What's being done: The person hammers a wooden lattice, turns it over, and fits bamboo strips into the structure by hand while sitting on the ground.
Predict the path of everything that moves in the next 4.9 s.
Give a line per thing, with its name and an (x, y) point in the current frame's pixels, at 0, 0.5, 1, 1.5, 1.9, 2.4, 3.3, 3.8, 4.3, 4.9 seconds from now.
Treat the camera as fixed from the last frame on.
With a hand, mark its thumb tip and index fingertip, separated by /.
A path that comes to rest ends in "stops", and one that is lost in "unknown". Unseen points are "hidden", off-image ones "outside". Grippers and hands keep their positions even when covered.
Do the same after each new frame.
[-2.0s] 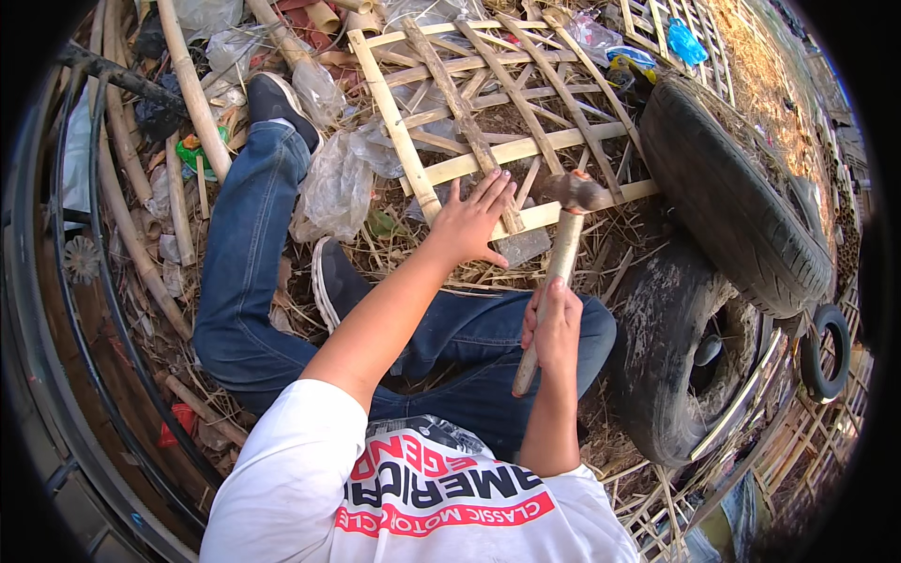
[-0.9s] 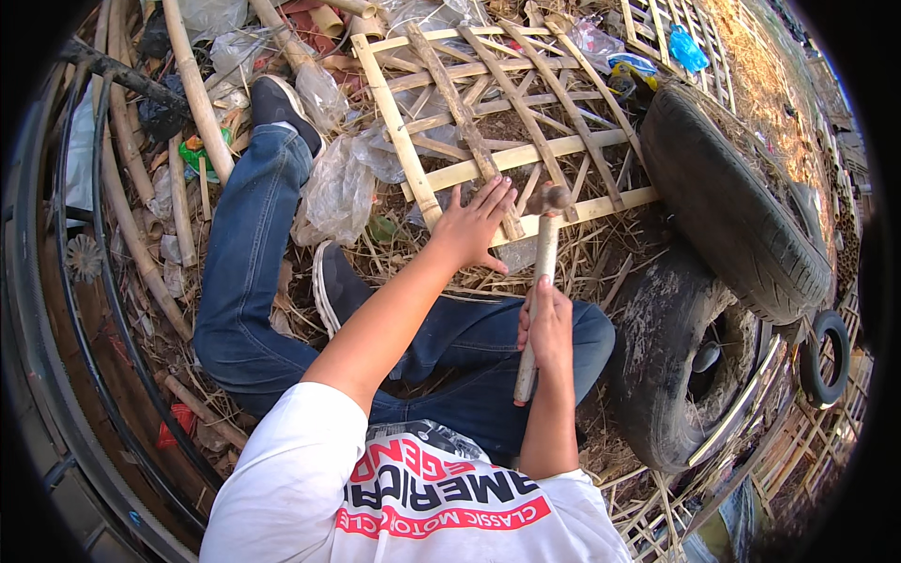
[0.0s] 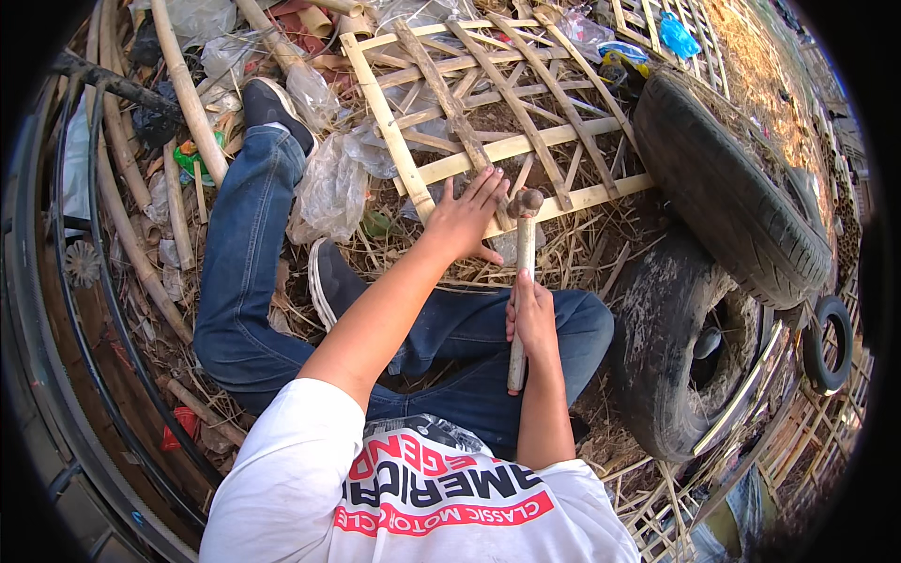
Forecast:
ball-peen hammer with wooden handle: (525, 270) (549, 263) (523, 268) (527, 267) (532, 266) (533, 266) (576, 263) (529, 269) (535, 265) (528, 271)
right hand: (524, 267)/(514, 302) (552, 270)/(527, 305) (521, 266)/(509, 299) (526, 264)/(513, 299) (534, 266)/(517, 302) (532, 262)/(520, 296) (581, 270)/(547, 307) (529, 266)/(516, 302) (539, 263)/(520, 299) (528, 269)/(515, 305)

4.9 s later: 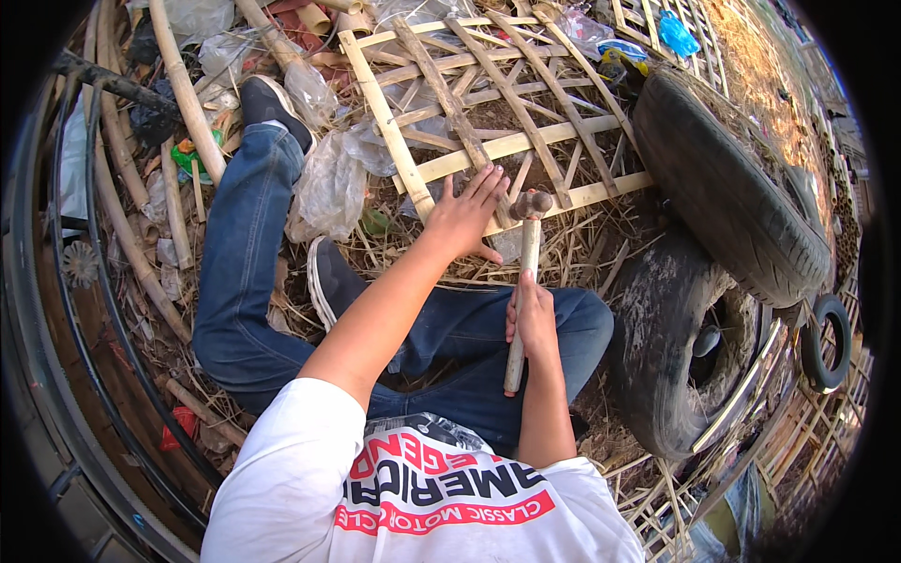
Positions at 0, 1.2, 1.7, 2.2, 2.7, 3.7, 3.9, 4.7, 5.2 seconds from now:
ball-peen hammer with wooden handle: (528, 270) (528, 266) (527, 267) (562, 260) (530, 266) (555, 256) (542, 264) stops
right hand: (528, 268)/(515, 304) (527, 265)/(514, 300) (527, 264)/(513, 299) (569, 263)/(539, 302) (530, 262)/(516, 299) (559, 262)/(531, 297) (538, 262)/(521, 299) unknown

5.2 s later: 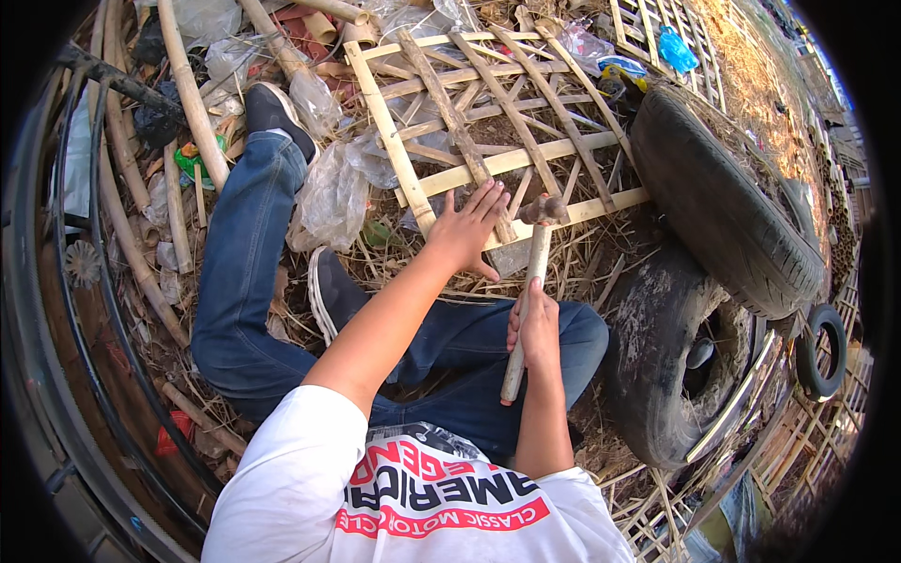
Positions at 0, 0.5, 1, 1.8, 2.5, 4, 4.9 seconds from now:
ball-peen hammer with wooden handle: (535, 277) (523, 280) (523, 279) (562, 261) (521, 280) hidden (546, 268)
right hand: (540, 275)/(519, 311) (522, 277)/(509, 313) (524, 276)/(510, 312) (563, 273)/(534, 313) (523, 276)/(509, 312) unknown

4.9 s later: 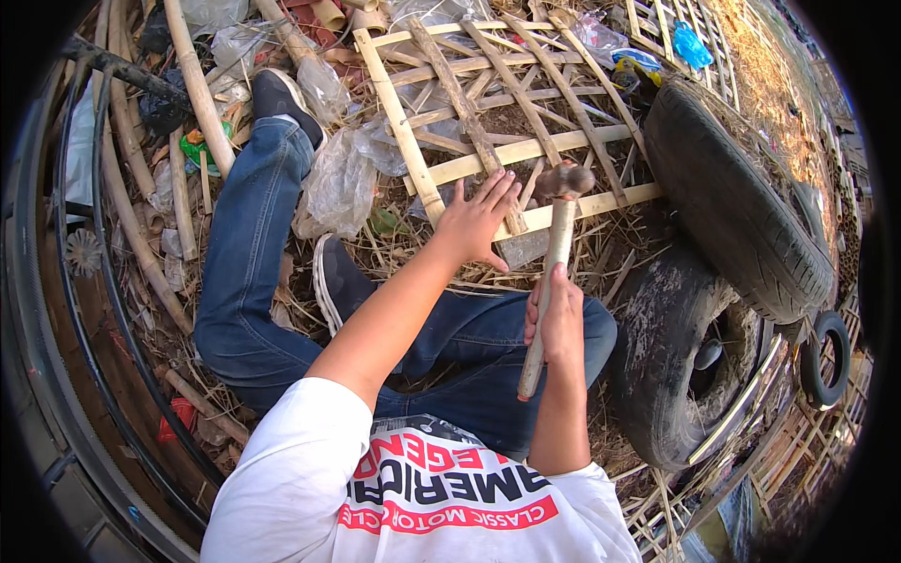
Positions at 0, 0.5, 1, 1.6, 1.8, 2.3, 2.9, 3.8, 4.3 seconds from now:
ball-peen hammer with wooden handle: (556, 260) (531, 271) (534, 270) (567, 266) (535, 271) (534, 272) (553, 274) (575, 301) (614, 310)
bamboo lattice panel: (505, 117) hidden hidden (503, 113) (504, 113) (506, 112) (508, 112) (514, 110) (533, 105)
right hand: (564, 260)/(536, 298) (532, 266)/(516, 303) (537, 266)/(519, 304) (575, 268)/(542, 300) (536, 269)/(520, 305) (536, 268)/(519, 306) (559, 275)/(532, 308) (570, 308)/(551, 339) (608, 311)/(605, 331)

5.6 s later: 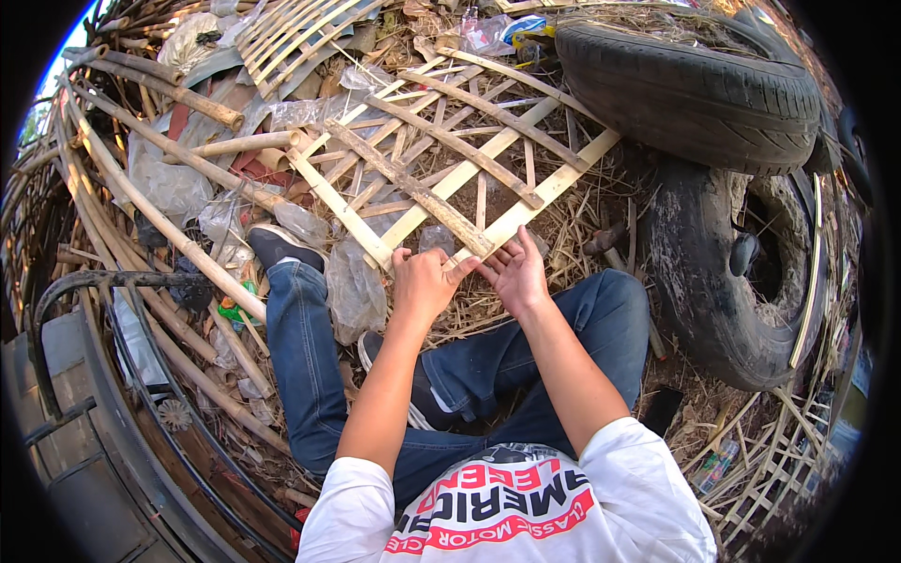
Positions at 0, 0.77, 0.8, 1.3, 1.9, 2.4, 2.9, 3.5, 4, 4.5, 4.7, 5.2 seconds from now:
gray stone block: (509, 265) (509, 265) (509, 265) (509, 265) (509, 265) (509, 265) (510, 262) (491, 278) (480, 279) stops
left hand: (480, 261)/(442, 270) (488, 267)/(452, 274) (488, 268)/(452, 274) (499, 271)/(463, 276) (524, 279)/(472, 252) (400, 250)/(400, 255) (389, 227)/(408, 238) (393, 216)/(422, 231) (401, 223)/(405, 232) (428, 217)/(418, 217) (443, 204)/(433, 209) (441, 204)/(428, 211)
right hand: (524, 223)/(488, 230) (527, 229)/(498, 244) (527, 229)/(498, 245) (526, 239)/(509, 248) (533, 242)/(551, 222) (539, 221)/(547, 217) (518, 289)/(548, 236) (504, 309)/(524, 265) (487, 311)/(516, 263) (507, 316)/(526, 264) (510, 288)/(525, 248) (496, 175)/(497, 161)

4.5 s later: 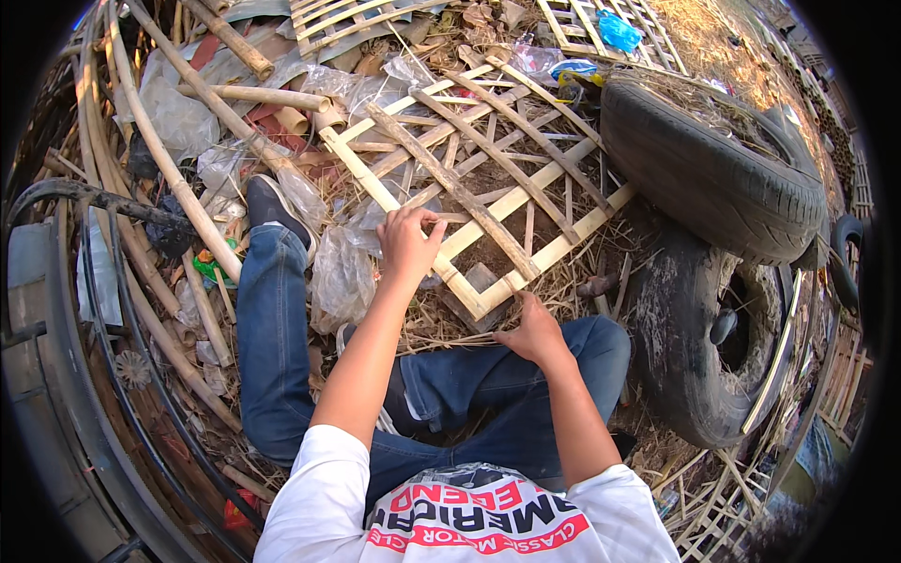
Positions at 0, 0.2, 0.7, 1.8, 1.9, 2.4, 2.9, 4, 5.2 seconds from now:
short brown bamboo strip: (491, 197) (491, 197) (491, 197) (474, 173) (474, 173) (466, 178) stops
left hand: (442, 224)/(432, 221) (456, 215)/(444, 217) (453, 214)/(437, 217) (443, 203)/(425, 185) (444, 204)/(423, 184) (440, 204)/(425, 186) stops
right hand: (495, 338)/(523, 292) (508, 312)/(528, 277) (519, 202)/(522, 188) (496, 198)/(497, 185) (491, 194)/(489, 181) (480, 199)/(481, 189) stops

